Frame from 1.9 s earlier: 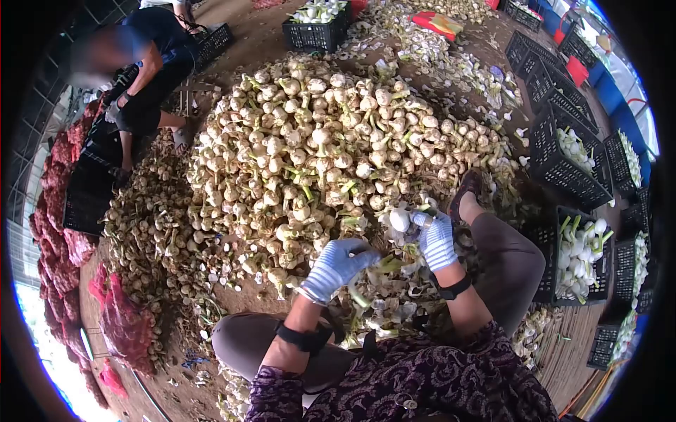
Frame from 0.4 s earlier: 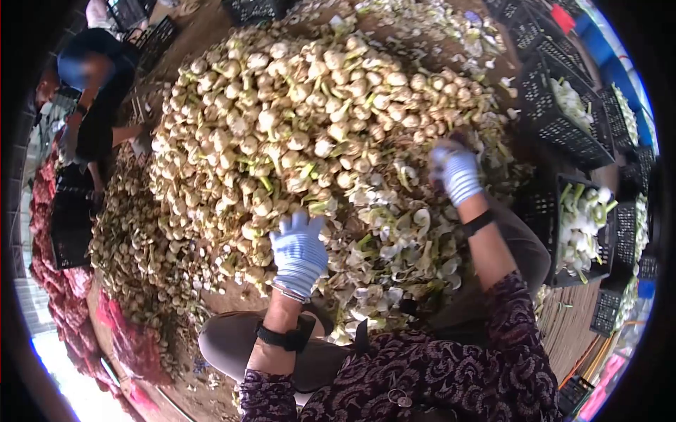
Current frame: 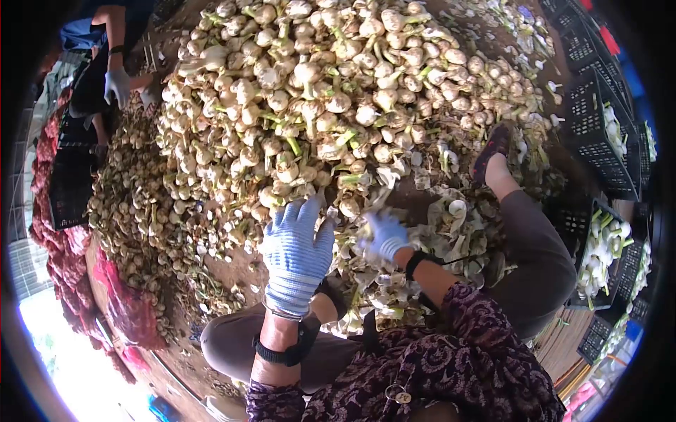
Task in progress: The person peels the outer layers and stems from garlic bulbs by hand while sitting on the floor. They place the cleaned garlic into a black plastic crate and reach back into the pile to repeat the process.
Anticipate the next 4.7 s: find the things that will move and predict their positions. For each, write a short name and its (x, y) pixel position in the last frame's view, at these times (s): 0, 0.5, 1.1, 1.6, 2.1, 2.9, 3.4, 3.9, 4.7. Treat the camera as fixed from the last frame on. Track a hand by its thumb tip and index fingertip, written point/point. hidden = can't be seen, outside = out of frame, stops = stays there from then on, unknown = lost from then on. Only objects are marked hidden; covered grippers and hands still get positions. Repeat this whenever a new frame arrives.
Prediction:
garlic bulb: hidden (329, 218) (327, 231) (341, 278) (326, 302) (327, 264) (359, 276) (413, 222) (389, 262)
left hand: (326, 223)/(318, 200) (306, 251)/(296, 235) (341, 250)/(318, 219) (364, 267)/(339, 229) (316, 279)/(334, 249) (275, 298)/(297, 280) (306, 273)/(289, 242) (376, 321)/(388, 311) (387, 255)/(389, 257)
right hand: (363, 242)/(370, 213) (391, 251)/(394, 241) (343, 232)/(342, 208) (360, 241)/(361, 213) (375, 260)/(367, 237) (379, 217)/(371, 179) (409, 217)/(378, 225) (441, 196)/(433, 191) (416, 227)/(419, 220)

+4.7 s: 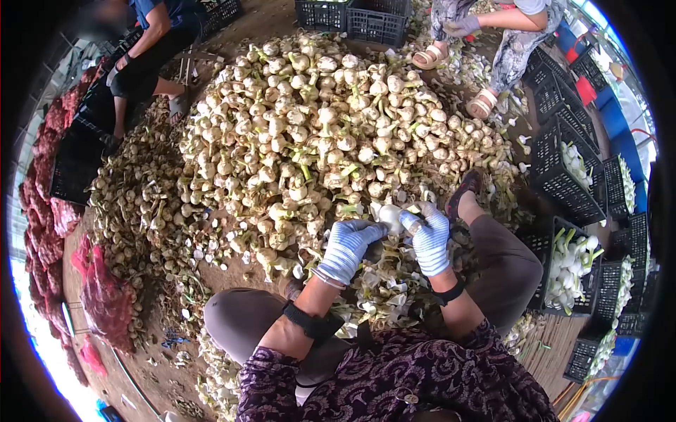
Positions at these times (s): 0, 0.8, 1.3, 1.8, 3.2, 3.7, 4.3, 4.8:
garlic bulb: (390, 218) (391, 218) (345, 264) (340, 248) (359, 256) (357, 260) (365, 253) (357, 255)
garlic bulb: hidden hidden hidden (372, 195) (367, 233) (356, 235) (363, 228) (362, 234)
left hand: (385, 226)/(386, 231) (382, 238)/(372, 222) (343, 243)/(347, 240) (352, 236)/(352, 227) (372, 232)/(368, 219) (366, 237)/(367, 229) (373, 227)/(374, 213) (362, 236)/(362, 220)
right hand: (405, 213)/(406, 210) (403, 214)/(391, 213) (375, 230)/(369, 236) (388, 188)/(387, 185) (391, 230)/(384, 221) (376, 229)/(369, 225) (386, 218)/(381, 204) (394, 217)/(391, 208)

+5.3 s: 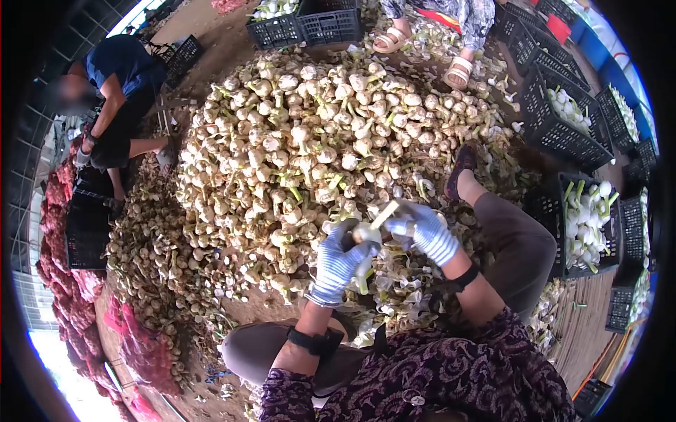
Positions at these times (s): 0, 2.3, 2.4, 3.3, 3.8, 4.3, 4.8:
garlic bulb: (362, 268) (453, 205) (494, 155) hidden hidden hidden hidden
garlic bulb: (365, 235) (428, 187) (486, 135) hidden hidden hidden hidden
garlic bulb: hidden hidden hidden (335, 198) (402, 198) (395, 223) (378, 224)
left hand: (370, 244)/(360, 221) (398, 202)/(405, 207) (406, 217)/(410, 220) (368, 247)/(366, 242) (389, 231)/(370, 204) (410, 240)/(389, 197) (396, 237)/(374, 200)
right hand: (389, 222)/(385, 212) (464, 190)/(462, 175) (511, 155)/(514, 148) (346, 187)/(338, 182) (402, 200)/(399, 181) (402, 205)/(402, 194) (405, 218)/(399, 200)

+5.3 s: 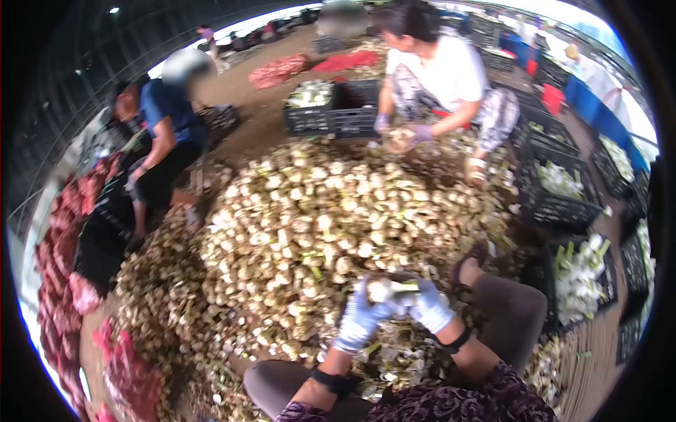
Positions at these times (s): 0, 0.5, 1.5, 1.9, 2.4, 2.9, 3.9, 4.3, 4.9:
garlic bulb: (380, 290) (385, 308) (416, 283) (416, 285) (531, 253) hidden hidden hidden hidden
garlic bulb: hidden hidden hidden hidden hidden (389, 303) (384, 300) (383, 290) (374, 295)
left hand: (394, 300)/(381, 277) (374, 295)/(389, 305) (392, 338)/(399, 333) (413, 304)/(405, 302) (412, 342)/(409, 328) (393, 341)/(391, 336) (396, 307)/(381, 288) (389, 298)/(389, 282) (369, 291)/(378, 291)
right hand: (405, 284)/(393, 281) (395, 301)/(389, 286) (432, 273)/(428, 274) (433, 277)/(421, 278) (537, 259)/(528, 249) (393, 306)/(393, 295) (403, 294)/(399, 282) (401, 296)/(402, 283) (412, 284)/(408, 273)

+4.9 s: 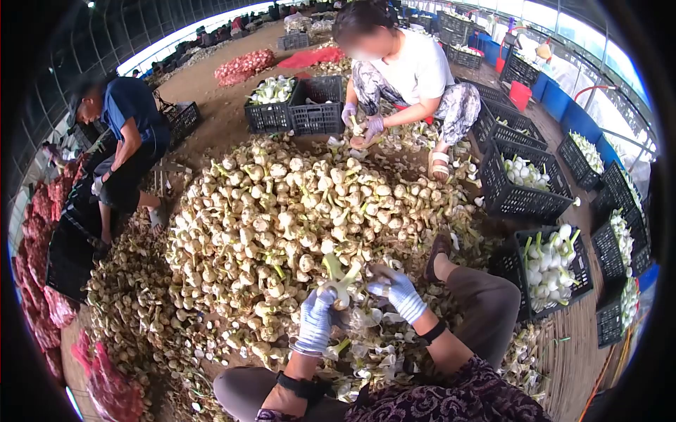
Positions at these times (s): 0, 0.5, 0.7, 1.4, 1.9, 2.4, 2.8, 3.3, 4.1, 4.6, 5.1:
garlic bulb: (336, 293) (364, 295) (373, 284) (376, 282) (373, 284) (373, 284) (374, 288) (391, 290) (380, 298) (380, 297) hidden
left hand: (330, 290)/(341, 289) (327, 289)/(320, 278) (339, 300)/(337, 289) (361, 305)/(364, 311) (367, 294)/(367, 297) (365, 292)/(365, 292) (361, 302)/(361, 308) (363, 292)/(366, 293) (371, 302)/(371, 301) (371, 312)/(364, 314) (369, 329)/(363, 328)
right hand: (376, 280)/(371, 269) (383, 278)/(378, 277) (386, 268)/(386, 268) (394, 270)/(392, 272) (389, 277)/(390, 273) (387, 280)/(387, 276) (391, 276)/(390, 277) (412, 274)/(399, 276) (402, 285)/(395, 283) (403, 285)/(394, 281) (506, 247)/(498, 242)

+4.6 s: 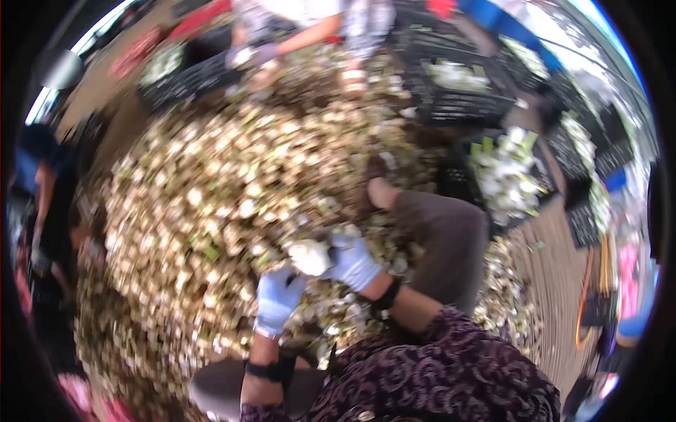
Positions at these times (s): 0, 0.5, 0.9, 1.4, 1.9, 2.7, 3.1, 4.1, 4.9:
garlic bulb: hidden hidden hidden (268, 318) (253, 309) (263, 304) (263, 299) (253, 299) (242, 300)
left hand: (302, 279)/(296, 283) (309, 297)/(303, 296) (301, 323)/(299, 320) (275, 327)/(269, 324) (244, 319)/(230, 305) (269, 310)/(252, 287) (282, 310)/(256, 285) (266, 314)/(246, 289) (235, 306)/(241, 290)
right hand: (331, 235)/(321, 233) (450, 162)/(438, 158) (256, 287)/(256, 277) (263, 314)/(265, 297) (266, 291)/(263, 292) (261, 280)/(258, 278) (277, 286)/(269, 278) (266, 287)/(261, 279) (263, 293)/(254, 283)

